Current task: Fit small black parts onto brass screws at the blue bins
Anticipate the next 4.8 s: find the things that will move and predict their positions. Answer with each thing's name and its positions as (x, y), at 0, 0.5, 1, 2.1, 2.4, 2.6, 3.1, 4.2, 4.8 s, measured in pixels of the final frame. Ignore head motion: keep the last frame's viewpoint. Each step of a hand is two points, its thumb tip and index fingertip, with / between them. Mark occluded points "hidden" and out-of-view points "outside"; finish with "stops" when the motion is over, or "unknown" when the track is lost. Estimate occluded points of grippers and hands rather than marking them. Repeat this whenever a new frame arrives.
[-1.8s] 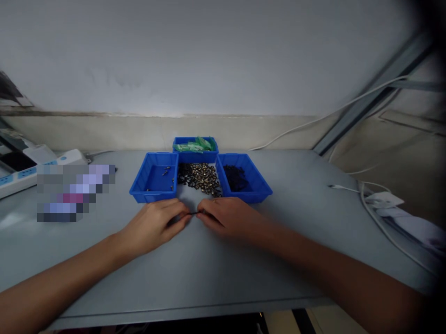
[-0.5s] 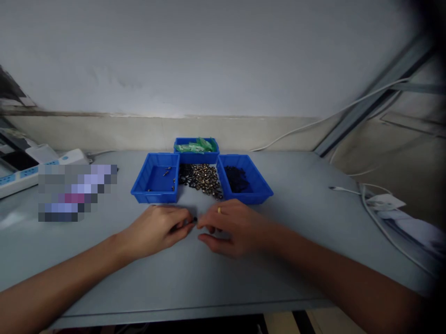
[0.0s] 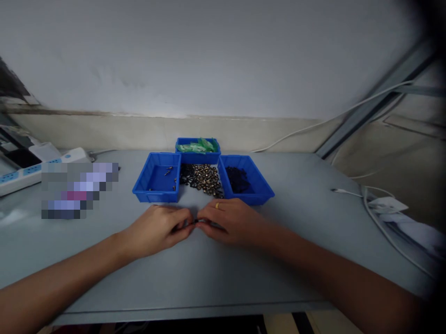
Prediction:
small black screw: (196, 221) (197, 220) (199, 226) (197, 219) (196, 221) (195, 219) (196, 217) (196, 231) (198, 223)
left hand: (191, 228)/(184, 231) (192, 227)/(182, 232) (192, 231)/(192, 233) (192, 225)/(196, 224) (189, 228)/(193, 227) (190, 226)/(189, 227) (191, 224)/(184, 226) (192, 233)/(186, 237) (193, 229)/(196, 228)
right hand: (199, 226)/(200, 222) (206, 223)/(206, 222) (204, 230)/(208, 232) (202, 225)/(205, 226) (201, 227)/(206, 227) (199, 228)/(204, 224) (205, 220)/(206, 222) (202, 232)/(203, 232) (202, 227)/(205, 231)

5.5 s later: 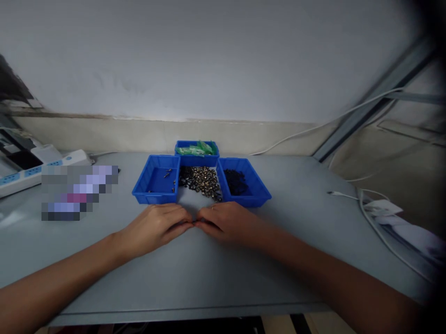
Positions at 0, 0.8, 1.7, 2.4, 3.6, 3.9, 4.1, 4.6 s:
left hand: (191, 227)/(190, 228) (188, 223)/(185, 227) (191, 225)/(189, 227) (193, 228)/(194, 228) (186, 227)/(182, 230) (186, 220)/(181, 227) (186, 219)/(181, 227) (192, 229)/(190, 228)
right hand: (200, 225)/(204, 226) (201, 225)/(202, 225) (199, 229)/(198, 225) (202, 227)/(205, 231) (201, 229)/(200, 226) (201, 221)/(202, 217) (202, 219)/(200, 217) (202, 225)/(204, 230)

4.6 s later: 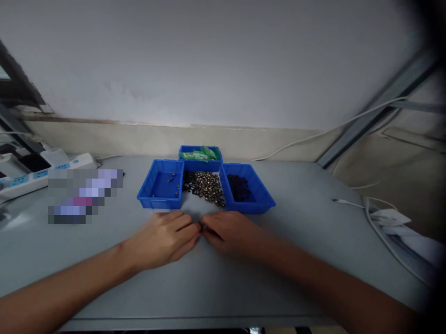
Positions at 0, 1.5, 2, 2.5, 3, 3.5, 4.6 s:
left hand: (196, 236)/(194, 235) (190, 225)/(186, 231) (188, 231)/(186, 235) stops
right hand: (206, 232)/(208, 237) (219, 226)/(204, 229) (232, 184)/(220, 183) (196, 190)/(195, 193) (193, 197)/(192, 199) (192, 202)/(188, 204) (190, 198)/(190, 203)

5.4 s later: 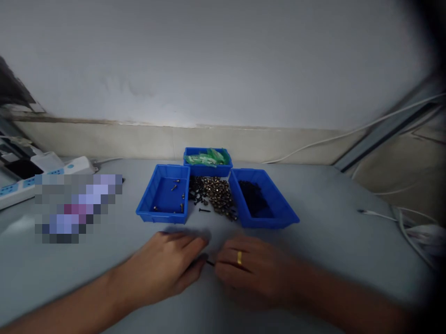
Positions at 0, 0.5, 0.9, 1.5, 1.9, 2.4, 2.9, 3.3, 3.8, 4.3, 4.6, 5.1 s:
small black screw: (210, 263) (211, 250) (213, 245) (217, 245) (220, 248) (218, 252) (216, 249) (219, 254) (215, 250) (216, 252) (216, 251) (214, 249)
left hand: (201, 262)/(199, 260) (204, 257)/(199, 264) (205, 251)/(201, 257) (210, 252)/(204, 255) (215, 260)/(214, 256) (212, 260)/(208, 261) (212, 257)/(203, 258) (214, 264)/(211, 259) (210, 256)/(203, 253) (211, 259)/(204, 259) (209, 256)/(201, 259) (206, 255)/(201, 256)
right hand: (225, 278)/(221, 279) (226, 253)/(220, 254) (224, 252)/(228, 251) (227, 250)/(231, 254) (224, 253)/(227, 257) (222, 264)/(228, 260) (226, 254)/(227, 254) (224, 257)/(230, 260) (226, 254)/(225, 253) (226, 255)/(223, 252) stops

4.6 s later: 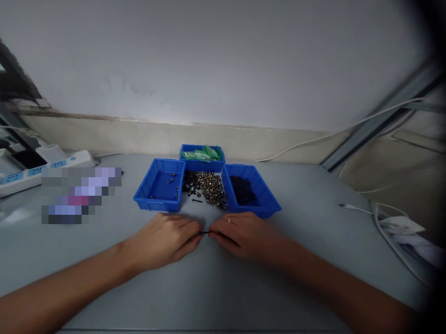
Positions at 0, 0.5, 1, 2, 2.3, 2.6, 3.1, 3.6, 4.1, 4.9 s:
left hand: (199, 237)/(192, 240) (196, 235)/(192, 237) (200, 243)/(201, 244) (200, 244)/(203, 244) (202, 238)/(197, 240) (202, 236)/(197, 237) (199, 232)/(194, 236) (201, 238)/(197, 241) (197, 236)/(192, 241) (199, 234)/(190, 239)
right hand: (214, 235)/(212, 236) (213, 237)/(210, 238) (211, 242)/(214, 245) (225, 262)/(224, 257) (213, 241)/(213, 236) (210, 237)/(215, 241) (214, 233)/(215, 235) (213, 240)/(216, 243) (211, 245)/(213, 241) (215, 236)/(214, 234)

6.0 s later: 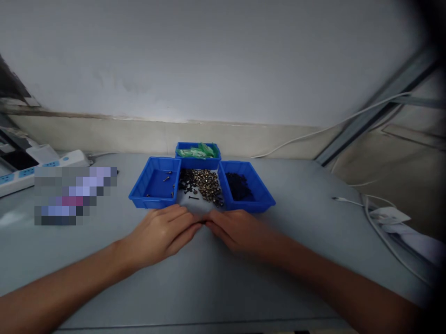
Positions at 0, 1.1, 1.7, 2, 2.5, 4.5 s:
small black screw: (203, 222) (203, 226) (203, 227) (209, 235) (202, 227) hidden
left hand: (198, 230)/(200, 228) (199, 233)/(198, 230) (198, 233)/(199, 230) (203, 245)/(208, 237) (197, 233)/(191, 238) (208, 257)/(216, 247)
right hand: (210, 227)/(211, 230) (211, 230)/(209, 232) (211, 231)/(208, 231) (212, 234)/(211, 240) (211, 231)/(211, 232) (169, 313)/(152, 265)

